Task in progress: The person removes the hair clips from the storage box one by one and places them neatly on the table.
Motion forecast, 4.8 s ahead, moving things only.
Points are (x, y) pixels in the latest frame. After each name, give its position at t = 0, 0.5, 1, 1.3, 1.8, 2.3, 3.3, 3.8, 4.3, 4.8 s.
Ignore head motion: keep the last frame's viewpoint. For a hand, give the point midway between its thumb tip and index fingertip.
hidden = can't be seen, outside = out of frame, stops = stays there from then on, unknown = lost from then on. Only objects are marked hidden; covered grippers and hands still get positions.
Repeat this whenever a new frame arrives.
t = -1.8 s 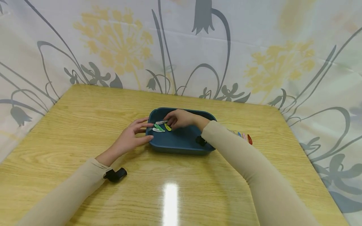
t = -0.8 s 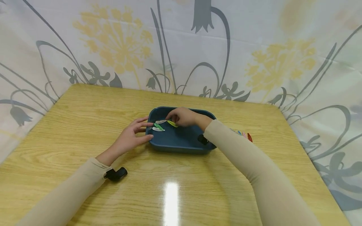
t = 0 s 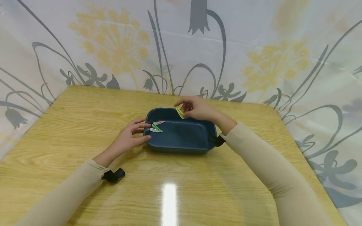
yellow hair clip: (180, 113) (198, 107) (211, 108) (221, 110) (235, 116) (246, 120) (253, 132) (253, 138) stops
right hand: (180, 111) (198, 106) (211, 106) (221, 108) (234, 113) (246, 118) (254, 129) (254, 135) stops

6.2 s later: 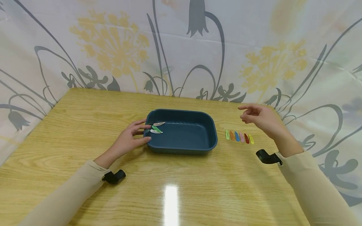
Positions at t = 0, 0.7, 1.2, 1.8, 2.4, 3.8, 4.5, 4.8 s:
pale peach hair clip: (159, 124) (159, 124) (159, 124) (159, 124) (159, 124) (167, 130) (169, 129) (170, 126)
right hand: (239, 112) (220, 107) (206, 104) (186, 108) (168, 116) (168, 127) stops

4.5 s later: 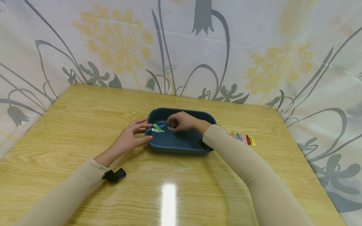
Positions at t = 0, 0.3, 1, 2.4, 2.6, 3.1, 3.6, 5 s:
pale peach hair clip: (171, 129) (172, 125) (174, 118) (208, 111) (214, 115) (225, 124) (236, 127) (261, 137)
right hand: (171, 128) (172, 126) (174, 118) (207, 111) (213, 114) (225, 121) (235, 125) (259, 133)

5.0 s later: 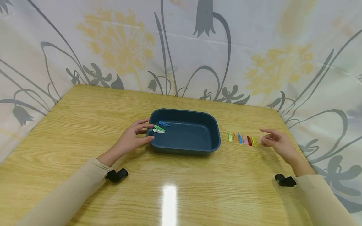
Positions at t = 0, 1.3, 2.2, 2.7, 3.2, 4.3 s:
right hand: (260, 134) (260, 140) (262, 132) (252, 130) (238, 126) (207, 115)

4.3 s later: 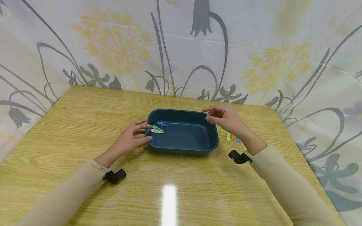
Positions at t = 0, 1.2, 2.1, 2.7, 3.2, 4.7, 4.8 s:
right hand: (205, 115) (173, 111) (166, 121) (164, 124) (165, 124) (167, 129) (167, 129)

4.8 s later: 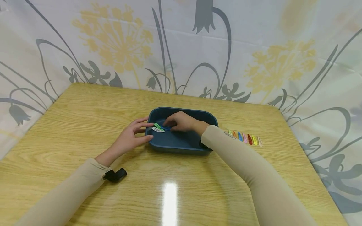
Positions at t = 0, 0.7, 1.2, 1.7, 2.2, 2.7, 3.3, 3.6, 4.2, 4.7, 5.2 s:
blue hair clip: (166, 127) (167, 122) (173, 114) (186, 108) (203, 109) (217, 113) (230, 118) (237, 119) (249, 123) (260, 129) (267, 138)
right hand: (168, 127) (169, 119) (175, 112) (187, 107) (204, 107) (218, 111) (231, 116) (238, 117) (251, 122) (262, 127) (268, 135)

